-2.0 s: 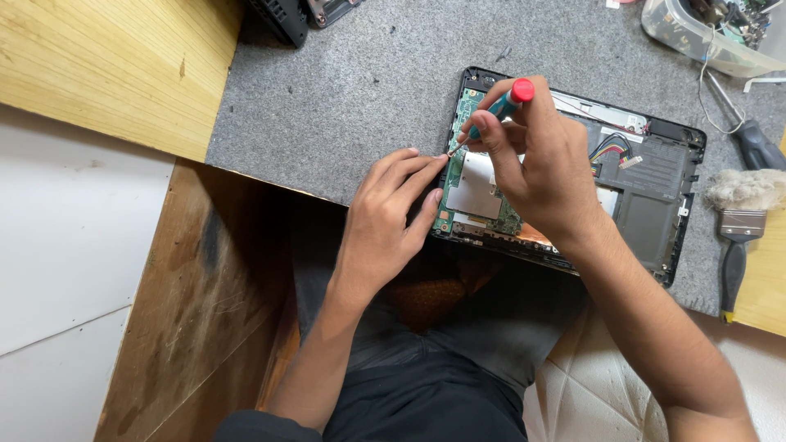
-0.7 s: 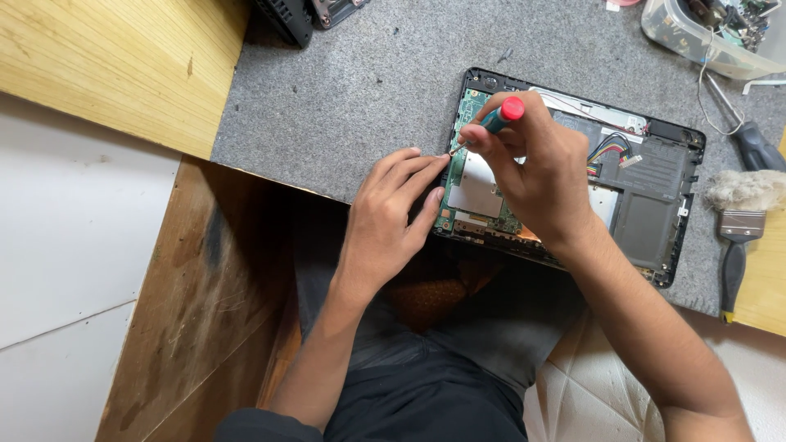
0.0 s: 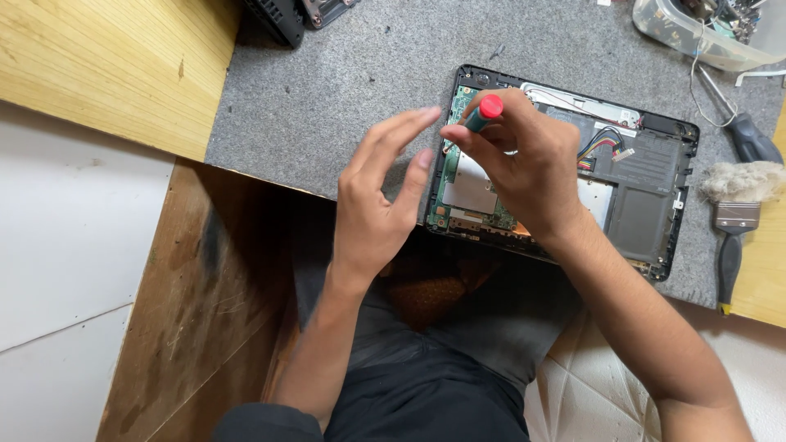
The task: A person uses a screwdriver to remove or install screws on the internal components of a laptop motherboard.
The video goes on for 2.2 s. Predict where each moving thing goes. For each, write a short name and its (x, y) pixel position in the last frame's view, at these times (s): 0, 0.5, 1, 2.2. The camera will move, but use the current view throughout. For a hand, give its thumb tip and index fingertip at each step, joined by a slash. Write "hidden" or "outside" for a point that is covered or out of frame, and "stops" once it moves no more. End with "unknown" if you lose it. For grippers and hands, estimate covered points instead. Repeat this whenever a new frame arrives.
teal screwdriver with red cap: (474, 124) (515, 143) hidden (624, 70)
left hand: (428, 154)/(435, 115) (508, 142)/(525, 117) (500, 143)/(521, 135) (446, 138)/(455, 110)
right hand: (448, 132)/(475, 118) (482, 142)/(499, 139) (462, 149)/(491, 127) (655, 45)/(646, 37)

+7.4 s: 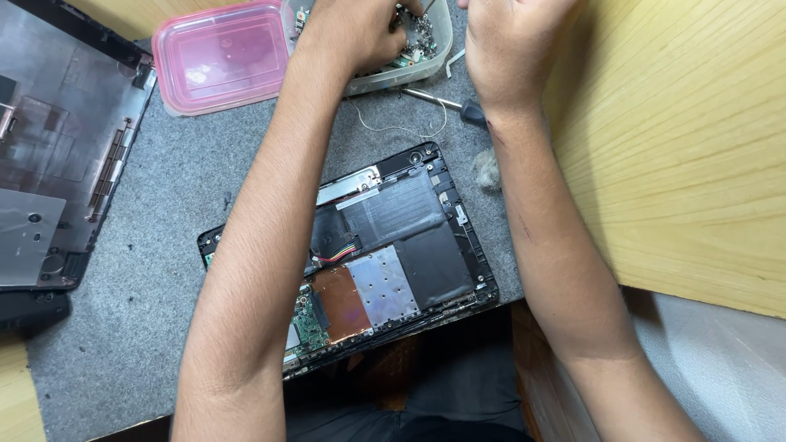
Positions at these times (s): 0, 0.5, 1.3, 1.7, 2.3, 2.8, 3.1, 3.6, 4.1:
teal screwdriver with red cap: hidden (435, 4) outside outside outside outside hidden hidden hidden

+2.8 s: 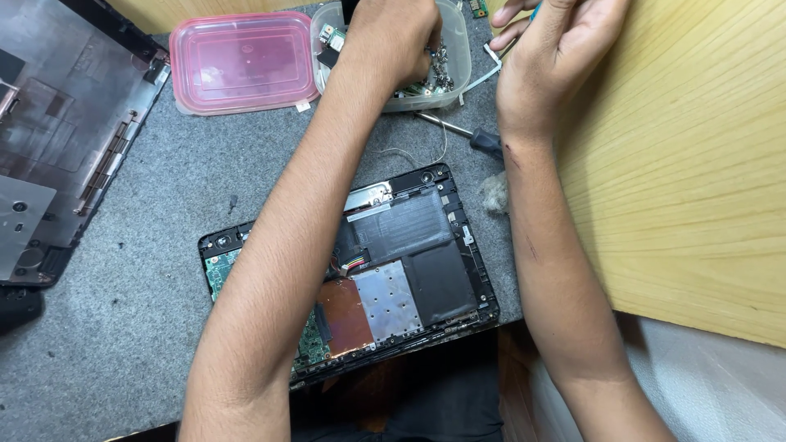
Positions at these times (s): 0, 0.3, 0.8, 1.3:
right hand: outside outside outside/(552, 2) (542, 1)/(568, 5)

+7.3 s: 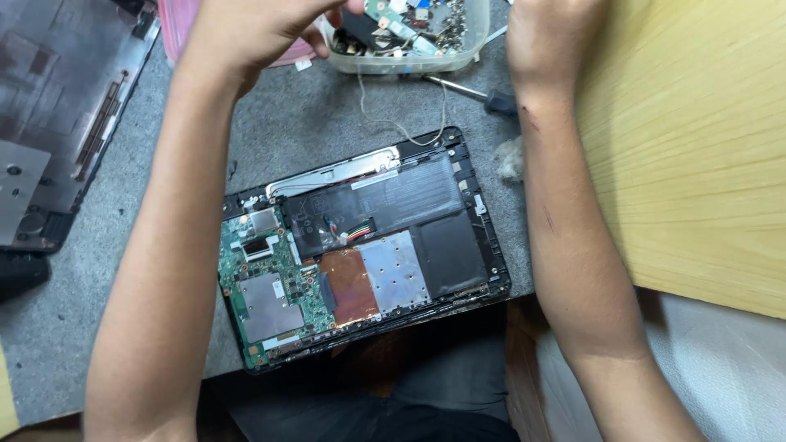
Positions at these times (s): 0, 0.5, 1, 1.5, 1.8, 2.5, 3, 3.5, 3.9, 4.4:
teal screwdriver with red cap: hidden (292, 90) (316, 107) (343, 109) (336, 104) (313, 98) (305, 101) (296, 114) (294, 118) (291, 123)
left hand: outside/(349, 1) (202, 110)/(203, 114) (187, 125)/(183, 122) (268, 144)/(267, 140) (313, 134)/(305, 129) (297, 125)/(290, 130) (254, 126)/(258, 132) (262, 134)/(264, 138) stops

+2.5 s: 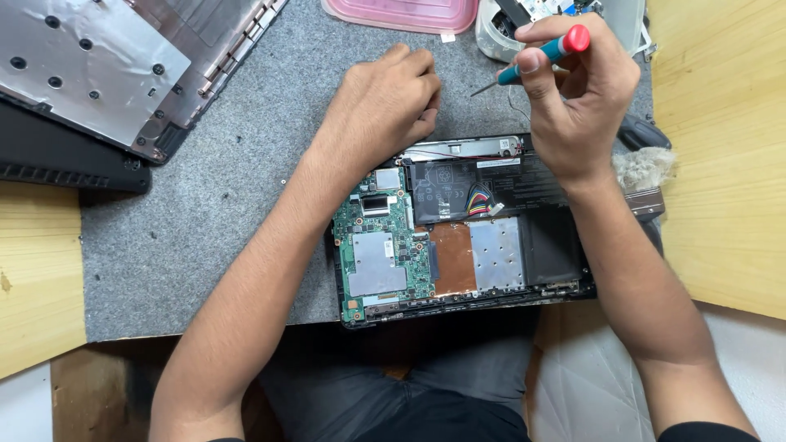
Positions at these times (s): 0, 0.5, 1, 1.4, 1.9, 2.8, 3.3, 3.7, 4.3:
teal screwdriver with red cap: (521, 71) (545, 70) (534, 81) (529, 84) (528, 88) (519, 75) (520, 75) (523, 79) (528, 75)
left hand: (427, 96)/(420, 100) (426, 85)/(428, 92) (431, 96)/(434, 99) (433, 97)/(435, 99) (433, 97)/(433, 100) (434, 94)/(434, 92) (438, 103)/(435, 97) (441, 104)/(440, 101) (434, 76)/(433, 59)
right hand: (529, 47)/(528, 37) (577, 58)/(574, 41) (564, 74)/(561, 56) (557, 78)/(556, 59) (553, 87)/(554, 68) (519, 74)/(535, 46) (530, 71)/(541, 46) (519, 73)/(546, 56) (535, 67)/(561, 45)

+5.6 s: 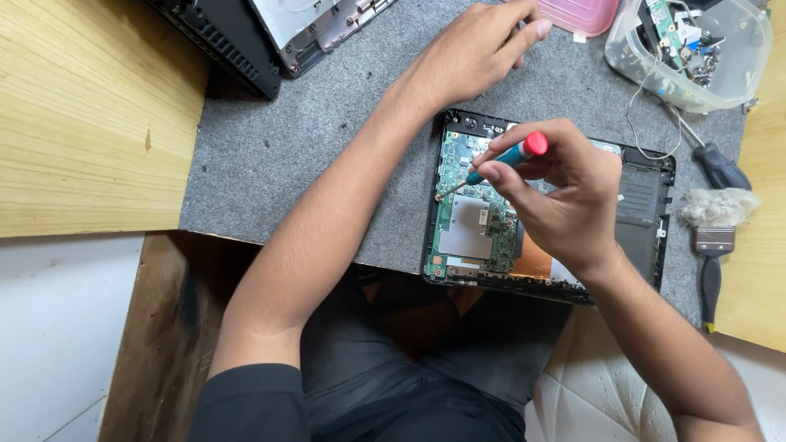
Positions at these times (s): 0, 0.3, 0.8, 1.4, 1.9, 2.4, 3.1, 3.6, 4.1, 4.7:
left hand: (545, 28)/(528, 42) (545, 26)/(528, 43) (544, 28)/(530, 42) (544, 27)/(529, 42) (543, 27)/(531, 40) (544, 27)/(518, 54) (544, 27)/(513, 59) (539, 27)/(517, 52) unknown
right hand: (483, 164)/(500, 146) (483, 164)/(499, 146) (481, 165)/(498, 147) (472, 171)/(490, 150) (468, 173)/(488, 153) (467, 172)/(489, 151) (463, 172)/(486, 152) (462, 171)/(487, 151) (457, 167)/(481, 146) (469, 161)/(499, 144)

